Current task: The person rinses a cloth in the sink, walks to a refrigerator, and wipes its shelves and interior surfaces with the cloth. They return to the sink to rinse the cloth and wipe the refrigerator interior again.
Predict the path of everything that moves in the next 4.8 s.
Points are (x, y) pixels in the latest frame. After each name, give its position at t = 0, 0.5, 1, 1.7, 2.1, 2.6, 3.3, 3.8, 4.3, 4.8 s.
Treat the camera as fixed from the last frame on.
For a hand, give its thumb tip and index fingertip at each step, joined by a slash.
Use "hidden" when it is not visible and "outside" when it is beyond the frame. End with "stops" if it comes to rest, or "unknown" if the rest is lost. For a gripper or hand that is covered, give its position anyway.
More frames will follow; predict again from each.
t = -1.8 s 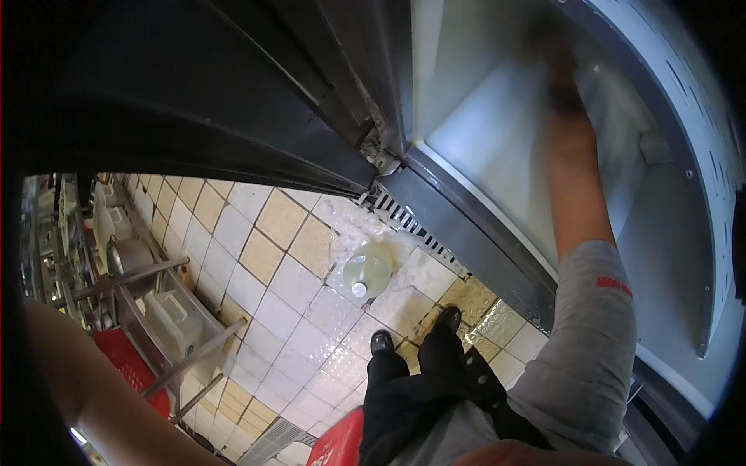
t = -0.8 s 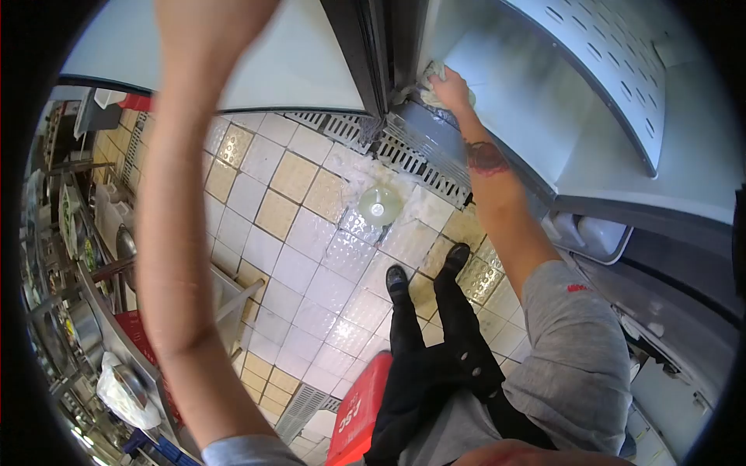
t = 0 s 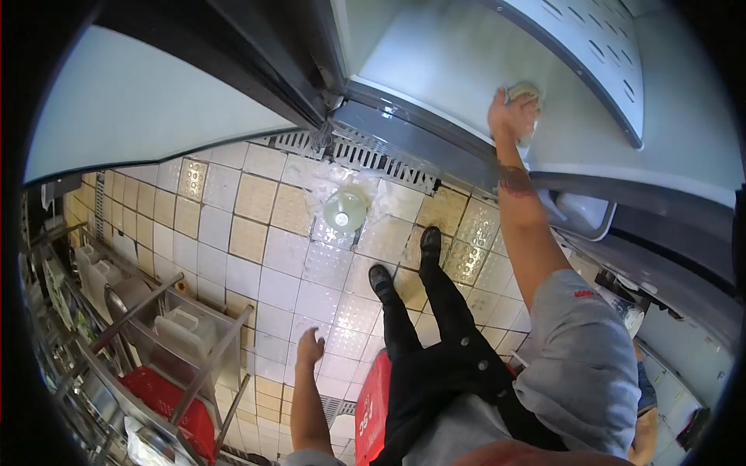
pale cleaning cloth: (525, 105) (385, 59) (514, 70) (439, 31) (515, 22) (418, 12) (400, 50) (399, 77) (457, 126) (234, 380)
left hand: (322, 339)/(316, 328) (335, 333)/(330, 325) (342, 340)/(337, 333) (344, 327)/(342, 321) (339, 353)/(337, 350) (348, 365)/(345, 361) (333, 392)/(331, 388) (336, 392)/(334, 386) (377, 441)/(375, 436) outside
right hand: (500, 89)/(528, 89) (364, 75)/(379, 48) (513, 61)/(522, 55) (437, 30)/(443, 16) (491, 10)/(508, 7) (407, 32)/(402, 15) (396, 29)/(399, 6) (403, 87)/(389, 74) (438, 118)/(442, 126) (217, 379)/(225, 380)

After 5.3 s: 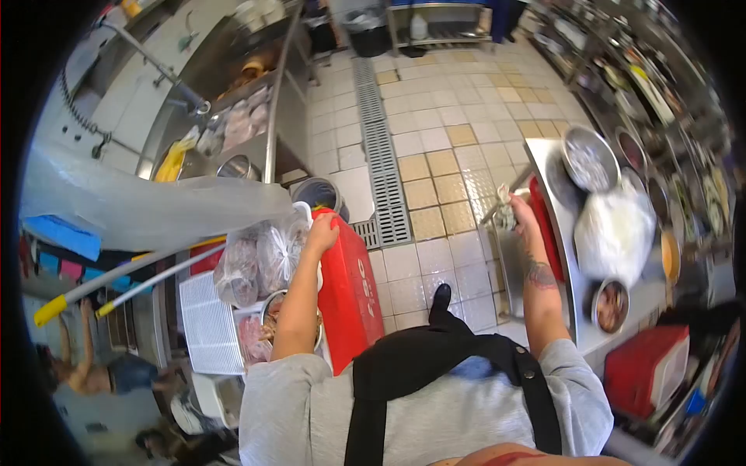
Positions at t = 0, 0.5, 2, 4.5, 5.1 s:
pale cleaning cloth: (504, 210) (457, 58) (246, 31) hidden (240, 46)
left hand: (338, 227)/(336, 216) (333, 268)/(332, 267) (213, 40)/(211, 44) unknown
right hand: (508, 194)/(502, 194) (454, 48)/(451, 50) (247, 29)/(244, 32) unknown

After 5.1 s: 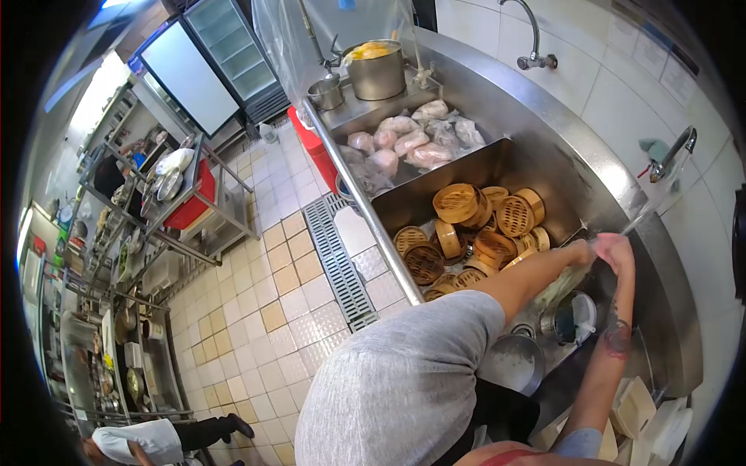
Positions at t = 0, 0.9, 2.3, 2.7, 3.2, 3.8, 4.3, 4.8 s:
pale cleaning cloth: (568, 277) (575, 277) (575, 277) (576, 270) (577, 270) (568, 284) (571, 269) (583, 274)
left hand: (586, 260)/(586, 257) (586, 236)/(577, 228) (590, 243)/(592, 264) (586, 240)/(594, 255) (590, 250)/(593, 260) (598, 211)/(598, 206) (636, 192)/(640, 189) (581, 270)/(583, 282)
right hand: (602, 241)/(599, 237) (594, 251)/(598, 258) (587, 253)/(587, 254) (604, 248)/(598, 239) (604, 245)/(599, 234) (583, 260)/(582, 265) (584, 258)/(582, 259) (605, 263)/(597, 261)

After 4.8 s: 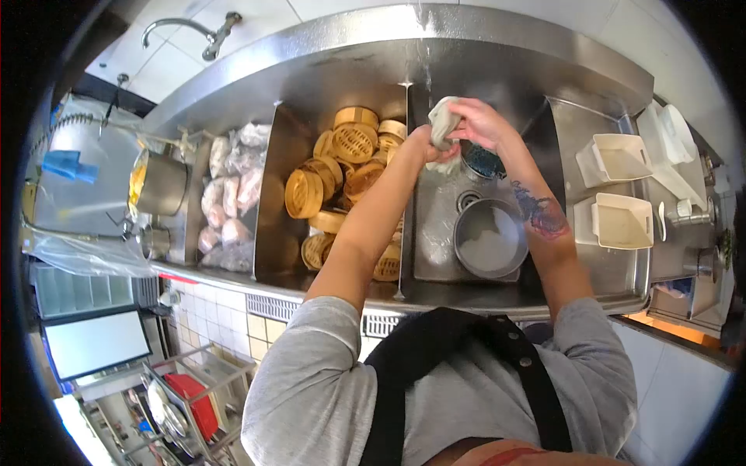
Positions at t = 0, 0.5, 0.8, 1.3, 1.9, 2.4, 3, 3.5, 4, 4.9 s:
pale cleaning cloth: (443, 130) (444, 171) (442, 184) (446, 168) (444, 173) (451, 182) (454, 208) (278, 312) (213, 391) (153, 366)
left hand: (440, 125)/(454, 131) (427, 150)/(439, 157) (425, 165)/(452, 166) (435, 168)/(441, 170) (462, 191)/(463, 191) (464, 200)/(452, 197) (449, 227)/(447, 222) (286, 315)/(279, 312) (214, 383)/(206, 377) (146, 369)/(150, 366)
right hand: (447, 105)/(438, 111) (446, 152)/(444, 155) (432, 178)/(433, 158) (446, 159)/(442, 157) (438, 176)/(421, 157) (433, 165)/(436, 173) (445, 179)/(447, 184) (274, 308)/(256, 299) (193, 386)/(189, 383) (151, 360)/(151, 356)

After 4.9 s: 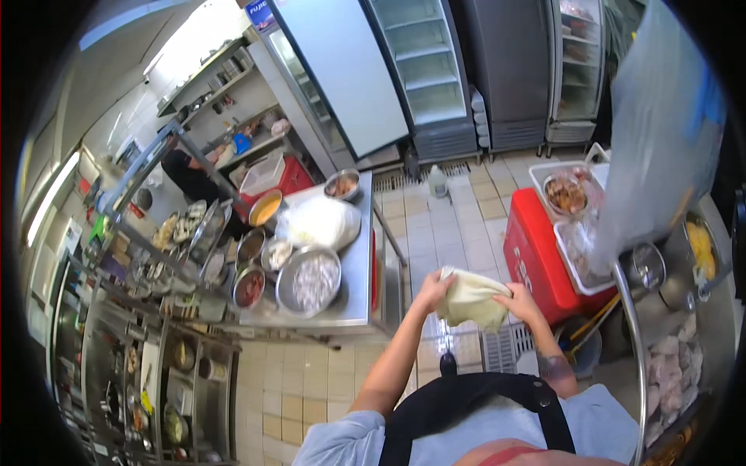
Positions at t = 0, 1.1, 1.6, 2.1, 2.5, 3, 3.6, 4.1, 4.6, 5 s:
pale cleaning cloth: (472, 298) (491, 126) (487, 73) (452, 31) stops
left hand: (456, 275)/(458, 277) (402, 141)/(401, 144) (422, 33)/(419, 32) (430, 12)/(424, 10) (427, 6)/(421, 1) outside outside outside outside outside
right hand: (495, 302)/(498, 297) (500, 117)/(506, 119) (485, 69)/(491, 67) (450, 27)/(456, 23) stops

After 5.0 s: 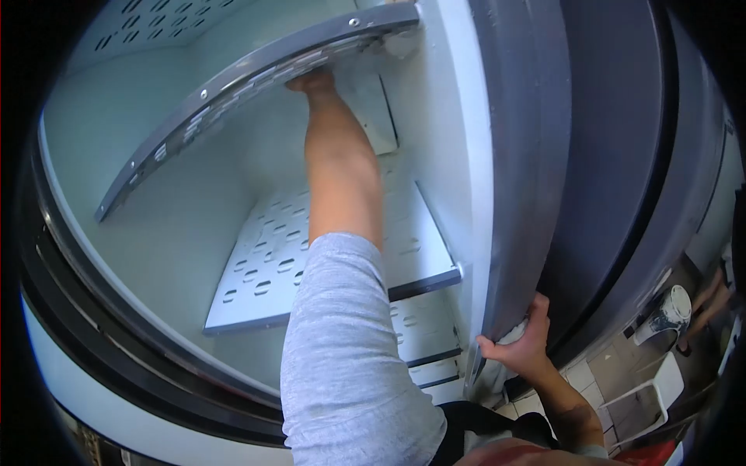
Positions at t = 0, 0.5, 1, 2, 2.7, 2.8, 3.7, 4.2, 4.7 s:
pale cleaning cloth: (504, 347) (501, 349) (504, 344) (508, 347) (487, 371) (488, 368) (481, 375) (490, 383) (500, 395)
left hand: (291, 63)/(297, 52) (323, 76)/(316, 78) (329, 76)/(318, 73) (231, 131)/(226, 131) (227, 132)/(225, 137) (226, 117)/(225, 121) (354, 43)/(365, 42) (340, 30)/(356, 30) (368, 13)/(395, 11)
right hand: (479, 340)/(520, 291) (481, 340)/(519, 288) (483, 341)/(517, 293) (491, 346)/(544, 294) (486, 340)/(528, 289) (489, 341)/(533, 288) (482, 336)/(518, 295) (483, 339)/(515, 302) (490, 352)/(523, 315)

